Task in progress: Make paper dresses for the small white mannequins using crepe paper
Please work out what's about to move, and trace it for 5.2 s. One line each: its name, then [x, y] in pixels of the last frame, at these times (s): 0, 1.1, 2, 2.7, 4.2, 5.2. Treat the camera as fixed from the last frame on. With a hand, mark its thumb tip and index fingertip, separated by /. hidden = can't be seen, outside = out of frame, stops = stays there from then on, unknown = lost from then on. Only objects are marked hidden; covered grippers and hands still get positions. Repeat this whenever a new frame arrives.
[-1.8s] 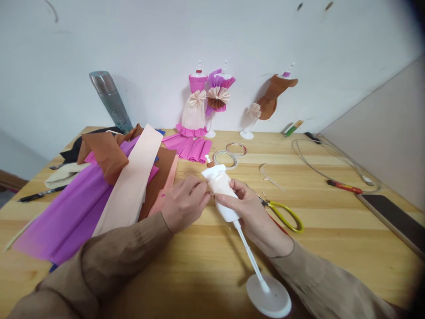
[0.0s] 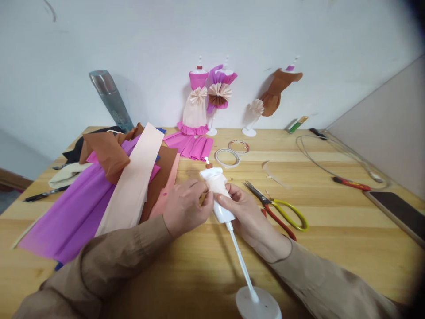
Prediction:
white mannequin with cream paper bodice: [224, 209] [223, 210] [219, 214] [218, 214] [231, 198] [224, 200]
left hand: [207, 191]/[201, 203] [193, 185]/[194, 192] [204, 181]/[201, 187] [206, 180]/[203, 172] [221, 188]/[223, 193] [219, 184]/[224, 185]
right hand: [217, 196]/[222, 197] [214, 196]/[222, 198] [209, 203]/[218, 203] [208, 203]/[219, 202] [218, 188]/[232, 188] [226, 196]/[220, 189]

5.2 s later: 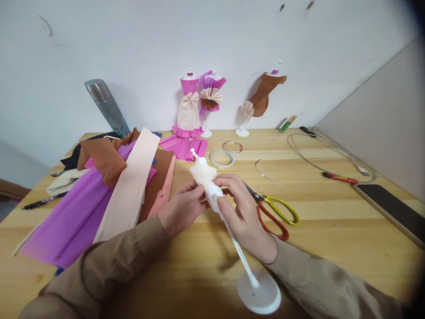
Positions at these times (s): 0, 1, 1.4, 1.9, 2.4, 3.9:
white mannequin with cream paper bodice: [216, 198] [207, 209] [208, 212] [209, 206] [215, 206] [213, 227]
left hand: [211, 184]/[216, 184] [200, 194]/[219, 187] [200, 196]/[219, 189] [203, 196]/[219, 187] [209, 199]/[218, 196] [190, 225]/[207, 207]
right hand: [218, 194]/[213, 188] [219, 193]/[210, 191] [213, 197]/[211, 195] [204, 207]/[206, 195] [215, 215]/[206, 193] [221, 237]/[203, 214]

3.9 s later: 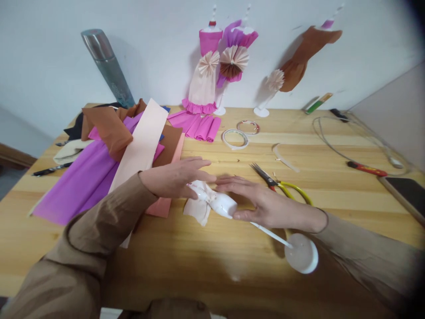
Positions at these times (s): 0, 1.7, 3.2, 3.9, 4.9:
left hand: [200, 202]/[219, 186] [201, 197]/[206, 204] [203, 195]/[202, 197] [206, 195]/[209, 194] [200, 195]/[195, 199]
right hand: [230, 216]/[213, 193] [229, 211]/[215, 199] [232, 210]/[206, 203] [233, 210]/[207, 202] [244, 222]/[227, 224]

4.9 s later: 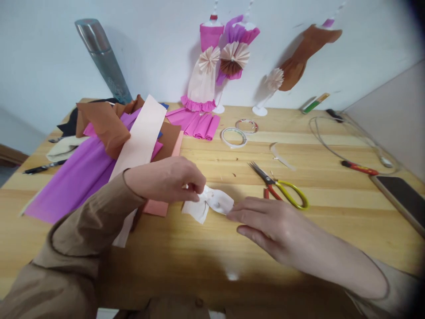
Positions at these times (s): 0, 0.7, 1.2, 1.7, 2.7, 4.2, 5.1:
white tape roll: [233, 137] [234, 136] [226, 153] [224, 164] [224, 162] [224, 149] [222, 150]
left hand: [199, 194]/[194, 198] [199, 169]/[199, 177] [201, 154]/[211, 145] [207, 162]/[214, 168] [212, 161]/[209, 165] [195, 136]/[198, 140] [208, 153]/[213, 151]
right hand: [243, 221]/[226, 222] [247, 142]/[237, 142] [240, 161]/[238, 162] [229, 173]/[233, 176] [230, 172]/[231, 175] [239, 166]/[235, 170] [239, 163]/[233, 167]

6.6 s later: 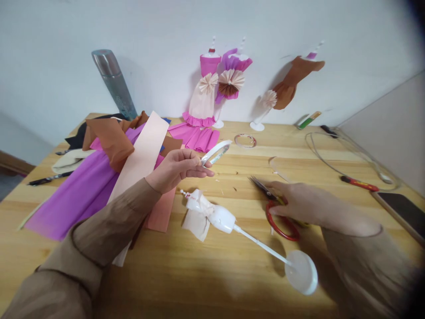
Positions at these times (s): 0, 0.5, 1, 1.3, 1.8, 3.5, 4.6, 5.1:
white tape roll: [216, 152] [218, 155] [236, 180] [239, 175] [241, 175] [218, 155] [222, 164] [206, 150]
scissors with red and yellow handles: [274, 199] [266, 185] [263, 196] [263, 196] hidden hidden [246, 189] [249, 189]
left hand: [206, 160]/[197, 167] [208, 163]/[200, 168] [218, 175]/[207, 181] [208, 168]/[200, 174] [222, 179]/[212, 183] [214, 167]/[202, 172] [217, 182]/[207, 184] [203, 161]/[197, 166]
right hand: [272, 201]/[264, 185] [268, 192]/[268, 188] [251, 186]/[242, 187] [246, 184]/[251, 185] [257, 181]/[258, 182] unknown

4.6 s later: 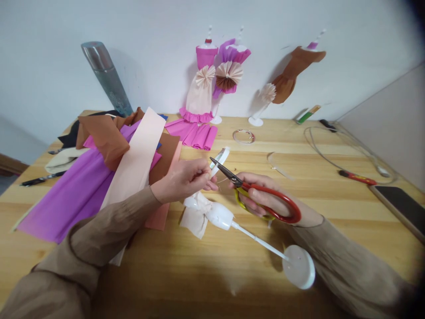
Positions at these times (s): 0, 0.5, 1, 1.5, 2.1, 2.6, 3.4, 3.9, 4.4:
white tape roll: [219, 161] [203, 147] [221, 161] [243, 169] [244, 163] stops
scissors with red and yellow handles: [244, 186] [247, 185] [258, 196] stops
left hand: [214, 179]/[204, 181] [200, 158]/[194, 163] [206, 177]/[202, 181] [210, 173]/[202, 176] [211, 186]/[204, 191] [202, 194]/[196, 203] [204, 201]/[198, 212] [199, 198]/[194, 207] [201, 201]/[201, 201]
right hand: [248, 191]/[230, 188] [244, 192]/[229, 177] [261, 173]/[249, 164] [253, 173]/[252, 173] [239, 195]/[236, 191] [224, 209]/[220, 216] [216, 221]/[208, 215] [214, 222]/[208, 217] [212, 222]/[206, 216]

